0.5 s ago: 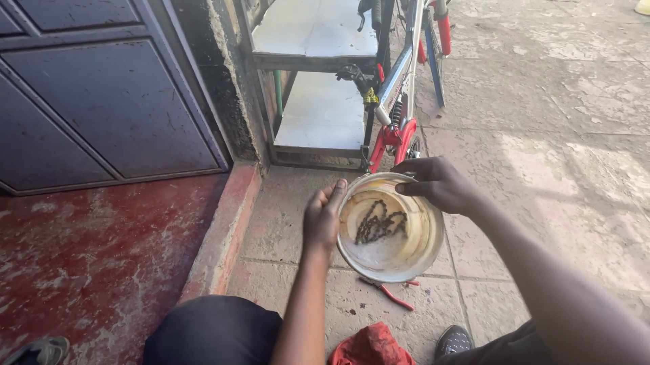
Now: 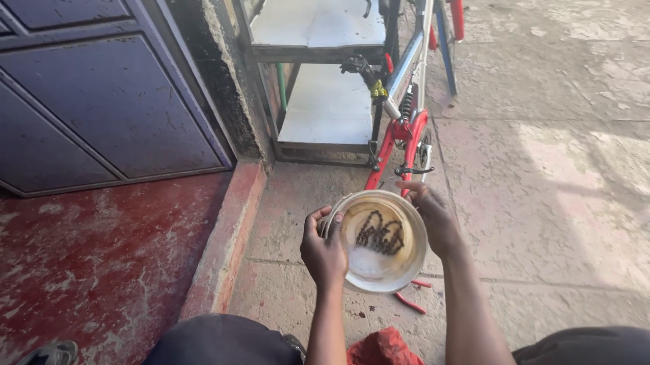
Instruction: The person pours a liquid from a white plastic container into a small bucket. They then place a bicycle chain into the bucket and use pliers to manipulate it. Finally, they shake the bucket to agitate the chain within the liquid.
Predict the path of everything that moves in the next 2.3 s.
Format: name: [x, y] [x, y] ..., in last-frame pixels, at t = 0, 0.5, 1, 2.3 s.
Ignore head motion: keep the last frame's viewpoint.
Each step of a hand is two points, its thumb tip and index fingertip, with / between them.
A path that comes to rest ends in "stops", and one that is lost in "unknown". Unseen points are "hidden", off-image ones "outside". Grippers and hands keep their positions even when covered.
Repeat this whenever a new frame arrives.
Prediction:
small white plastic bucket: [376, 241] [343, 269] [335, 268] [332, 257]
left hand: [337, 216]/[329, 210] [327, 241]/[314, 239] [330, 105]/[318, 100] [286, 165]/[279, 165]
right hand: [414, 190]/[394, 183] [362, 258]/[359, 267] [358, 276]/[355, 266] [350, 273]/[351, 253]

